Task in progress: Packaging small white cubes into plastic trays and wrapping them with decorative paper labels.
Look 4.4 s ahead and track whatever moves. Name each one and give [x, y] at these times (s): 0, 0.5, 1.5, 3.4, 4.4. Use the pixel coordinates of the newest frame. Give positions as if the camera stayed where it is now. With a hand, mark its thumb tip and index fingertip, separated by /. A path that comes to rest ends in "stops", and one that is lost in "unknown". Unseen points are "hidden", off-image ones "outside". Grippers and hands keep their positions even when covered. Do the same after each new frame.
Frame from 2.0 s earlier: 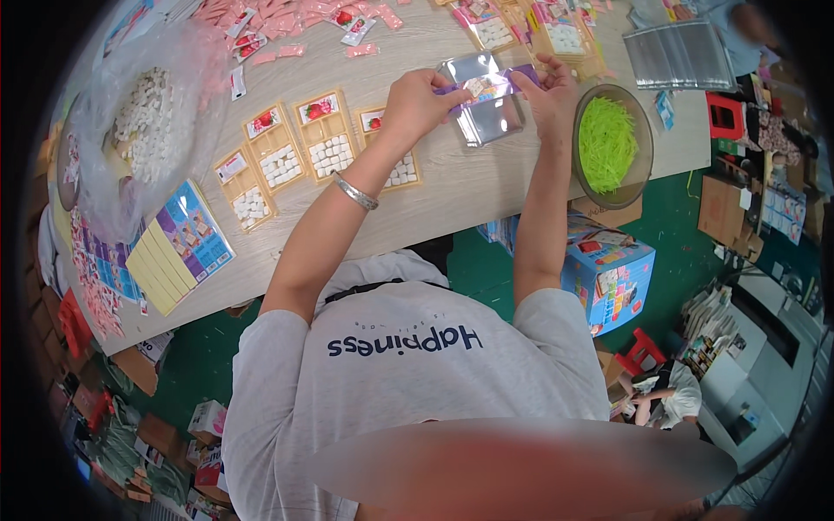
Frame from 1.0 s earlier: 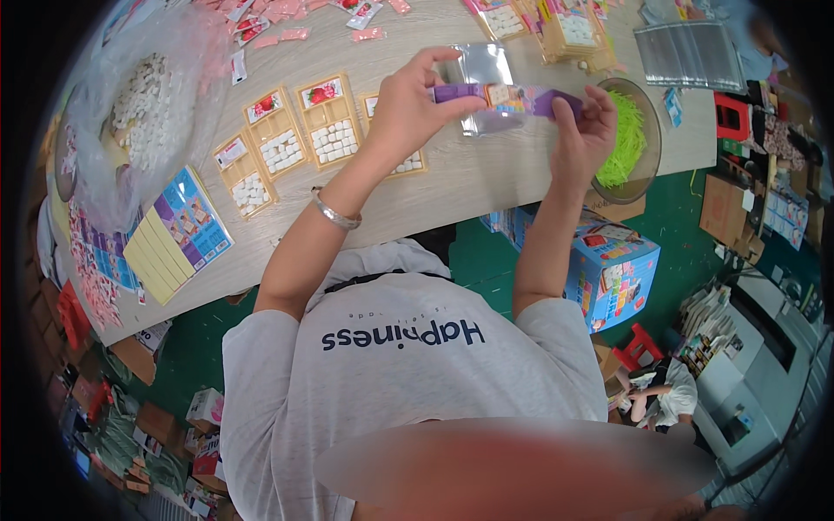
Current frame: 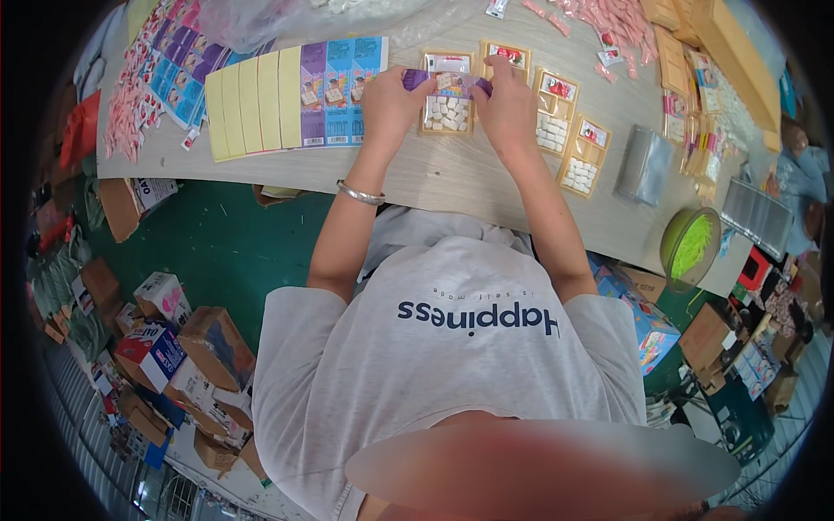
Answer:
purple paper label: [448, 85] [435, 187] [455, 212] [690, 133] [714, 148]
yellow tray of white cubes: [448, 95] [432, 196] [462, 224] [688, 139] [711, 155]
clear plastic lid: [448, 91] [433, 192] [458, 219] [689, 137] [712, 153]
left hand: [435, 84]/[416, 84] [421, 196]/[405, 190] [438, 223]/[455, 190] [568, 146]/[581, 96] [541, 95]/[546, 57]
right hand: [475, 89]/[488, 63] [457, 184]/[472, 159] [481, 209]/[473, 181] [723, 93]/[732, 98] [588, 162]/[640, 149]

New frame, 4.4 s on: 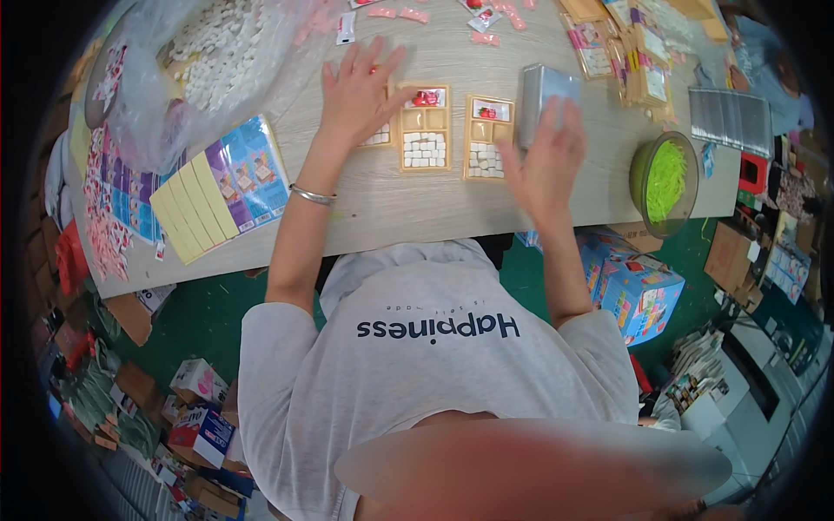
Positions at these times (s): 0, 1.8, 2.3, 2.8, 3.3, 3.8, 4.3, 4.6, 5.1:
purple paper label: [229, 185] [237, 199] [484, 189] [566, 103] [557, 101] [567, 124] [368, 138] [365, 134] [347, 236]
yellow tray of white cubes: [377, 122] [377, 122] [377, 122] [377, 122] [377, 122] [377, 122] [377, 122] [377, 122] [337, 251]
clear plastic lid: [550, 104] [550, 104] [550, 104] [550, 104] [550, 109] [559, 110] [364, 138] [363, 142] [345, 241]
left hand: [423, 95]/[412, 55] [214, 143]/[213, 142] [446, 209]/[455, 178] [552, 97]/[539, 94] [546, 94]/[526, 90] [544, 116]/[526, 89] [345, 144]/[340, 146] [346, 136]/[335, 139] [340, 254]/[336, 253]
right hand: [499, 141]/[552, 102] [234, 195]/[228, 189] [498, 176]/[514, 163] [597, 102]/[609, 106] [587, 99]/[599, 103] [600, 124]/[619, 127] [405, 135]/[420, 127] [393, 129]/[402, 119] [364, 221]/[366, 209]

